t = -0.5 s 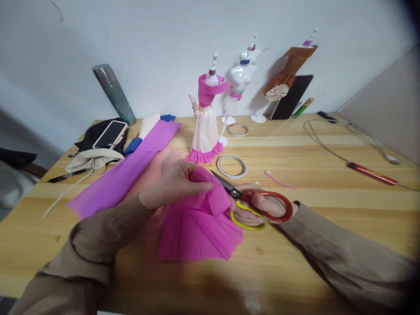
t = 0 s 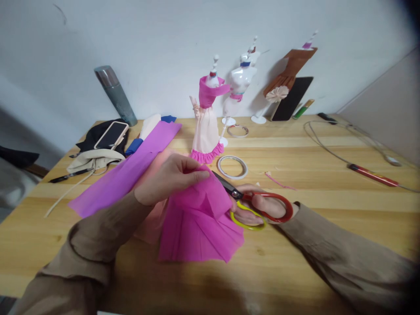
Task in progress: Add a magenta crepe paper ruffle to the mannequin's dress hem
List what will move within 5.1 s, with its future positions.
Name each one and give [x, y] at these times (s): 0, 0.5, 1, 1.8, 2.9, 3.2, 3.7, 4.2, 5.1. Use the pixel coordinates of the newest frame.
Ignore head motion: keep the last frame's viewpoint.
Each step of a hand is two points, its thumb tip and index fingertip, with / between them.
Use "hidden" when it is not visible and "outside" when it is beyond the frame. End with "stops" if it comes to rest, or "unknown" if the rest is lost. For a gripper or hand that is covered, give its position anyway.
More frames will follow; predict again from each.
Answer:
left hand: [212, 175]/[203, 187] [213, 176]/[209, 184] [213, 176]/[209, 185] [216, 180]/[211, 188] [217, 183]/[212, 187] [216, 183]/[211, 187] [215, 182]/[211, 186] [216, 186]/[210, 190] [214, 191]/[205, 194]

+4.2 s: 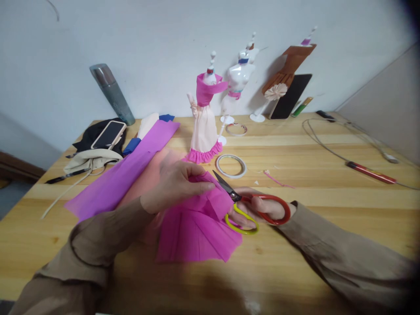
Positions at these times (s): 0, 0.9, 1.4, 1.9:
scissors with red and yellow handles: [248, 205] [248, 203] [252, 189] [267, 201]
magenta crepe paper sheet: [198, 219] [198, 220] [197, 209] [197, 225]
left hand: [214, 186]/[208, 189] [212, 190]/[203, 194] [194, 166]/[193, 168] [211, 201]/[205, 203]
right hand: [255, 198]/[229, 210] [246, 197]/[231, 211] [247, 192]/[232, 180] [224, 244]/[206, 206]

